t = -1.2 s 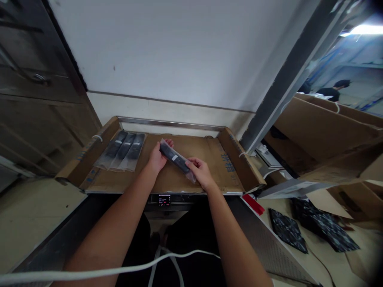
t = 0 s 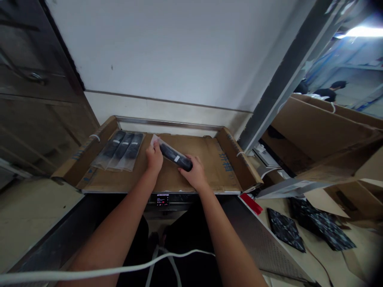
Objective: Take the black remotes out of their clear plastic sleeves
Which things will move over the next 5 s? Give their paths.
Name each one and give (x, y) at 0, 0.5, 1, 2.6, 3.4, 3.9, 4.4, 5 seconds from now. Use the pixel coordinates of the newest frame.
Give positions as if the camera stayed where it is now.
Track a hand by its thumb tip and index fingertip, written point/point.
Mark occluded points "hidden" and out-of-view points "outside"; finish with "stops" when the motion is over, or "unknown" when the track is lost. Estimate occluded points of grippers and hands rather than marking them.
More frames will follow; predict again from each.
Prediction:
black remote: (177, 158) (176, 158) (175, 156) (211, 152) stops
clear plastic sleeve: (169, 152) (166, 150) (160, 149) (167, 150) stops
left hand: (155, 141)/(160, 138) (153, 139)/(158, 140) (141, 141)/(150, 143) (144, 139)/(150, 144) (148, 142)/(152, 144) stops
right hand: (181, 169)/(184, 155) (183, 166)/(188, 157) (183, 164)/(191, 152) (212, 159)/(218, 159) (212, 159)/(216, 157) (220, 159)/(217, 154) stops

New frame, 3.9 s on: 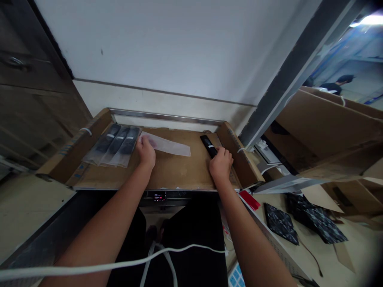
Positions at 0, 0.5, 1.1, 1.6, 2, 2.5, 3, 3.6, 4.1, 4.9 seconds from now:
black remote: (210, 148) (210, 148) (210, 148) (210, 148) (210, 148) (211, 148) (210, 148) (210, 148) (218, 146) (219, 147)
left hand: (144, 135)/(149, 138) (144, 136)/(149, 138) (144, 136)/(149, 138) (145, 136)/(149, 138) (145, 136)/(149, 138) (145, 136)/(150, 139) (145, 135)/(150, 139) (146, 135)/(151, 138) (148, 135)/(152, 139) (152, 134)/(154, 138)
right hand: (220, 155)/(217, 150) (218, 157)/(215, 148) (217, 157)/(216, 148) (217, 157)/(215, 147) (217, 158)/(216, 148) (218, 158)/(217, 147) (221, 156)/(219, 146) (253, 147)/(254, 139) (217, 149)/(217, 147) (183, 147)/(185, 151)

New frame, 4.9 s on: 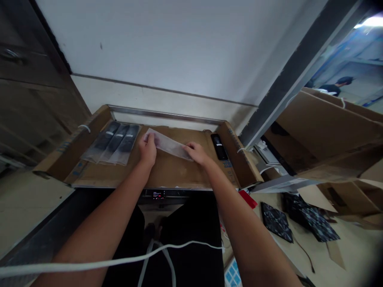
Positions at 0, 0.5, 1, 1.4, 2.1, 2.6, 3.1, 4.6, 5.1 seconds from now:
clear plastic sleeve: (169, 145) (183, 152) (186, 158) (189, 160) (176, 149) stops
black remote: (129, 139) (129, 139) (129, 139) (129, 139) (129, 139) (129, 139) (130, 139) (192, 154) (203, 157)
clear plastic sleeve: (126, 144) (126, 144) (126, 144) (126, 144) (126, 144) (126, 144) (129, 145) (195, 160) (204, 143)
left hand: (152, 133)/(154, 137) (157, 133)/(156, 135) (166, 138)/(161, 137) (166, 139)/(161, 134) (162, 137)/(163, 140) (163, 140)/(165, 138) (142, 140)/(142, 132) (179, 128)/(181, 138) (197, 111)/(197, 124)
right hand: (182, 147)/(185, 150) (198, 153)/(203, 162) (202, 154)/(205, 161) (208, 158)/(210, 164) (197, 160)/(195, 159) (193, 166)/(187, 164) (197, 164)/(193, 165) (197, 167)/(198, 162) (194, 168)/(198, 160)

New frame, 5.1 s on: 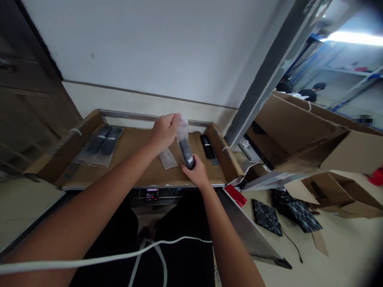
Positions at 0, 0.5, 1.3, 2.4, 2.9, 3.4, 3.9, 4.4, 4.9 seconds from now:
black remote: (187, 154) (194, 150) (198, 146) stops
clear plastic sleeve: (184, 140) (164, 147) (146, 153) (147, 154) (143, 153) (152, 146) (155, 147) (154, 148) (166, 144)
right hand: (183, 166)/(186, 159) (188, 157)/(195, 153) (200, 150)/(203, 144) (176, 152)/(176, 151) (159, 166)/(158, 171) (174, 152)/(174, 154) (181, 149)/(180, 152) (181, 149)/(179, 152) (182, 152)/(181, 154)

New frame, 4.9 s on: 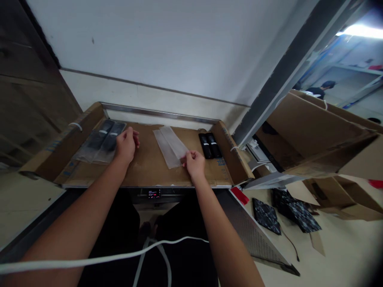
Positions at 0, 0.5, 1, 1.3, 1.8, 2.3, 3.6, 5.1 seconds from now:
black remote: (113, 136) (113, 136) (113, 136) (113, 136) (114, 136) (124, 145) (184, 145) (198, 148)
clear plastic sleeve: (109, 142) (109, 142) (109, 142) (109, 142) (111, 141) (122, 152) (185, 149) (133, 153)
left hand: (132, 125)/(137, 134) (134, 128)/(138, 135) (134, 128)/(138, 135) (135, 129)/(139, 135) (129, 138)/(123, 130) (137, 147)/(125, 140) unknown
right hand: (189, 150)/(187, 153) (183, 154)/(182, 156) (189, 156)/(189, 155) (185, 160)/(185, 155) (194, 157)/(190, 159) (194, 158)/(191, 160) (193, 159)/(192, 161) (193, 157)/(201, 147)

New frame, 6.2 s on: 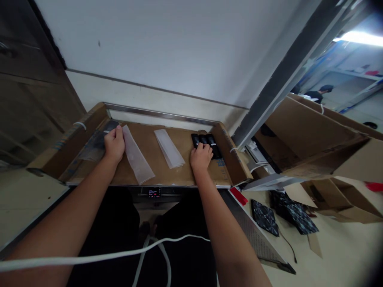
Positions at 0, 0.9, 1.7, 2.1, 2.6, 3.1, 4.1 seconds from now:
clear plastic sleeve: (136, 155) (136, 155) (152, 142) (158, 143) (159, 144) (157, 143) (172, 138)
left hand: (121, 126)/(122, 138) (120, 126)/(121, 138) (128, 129)/(127, 130) (135, 137)/(133, 134) (137, 139)/(137, 131) (131, 131)/(133, 129) (123, 125)/(126, 134)
right hand: (197, 149)/(198, 146) (157, 152)/(160, 148) (178, 148)/(176, 151) (183, 146)/(181, 150) (187, 143)/(184, 150) (187, 140)/(183, 145) (191, 142)/(188, 147)

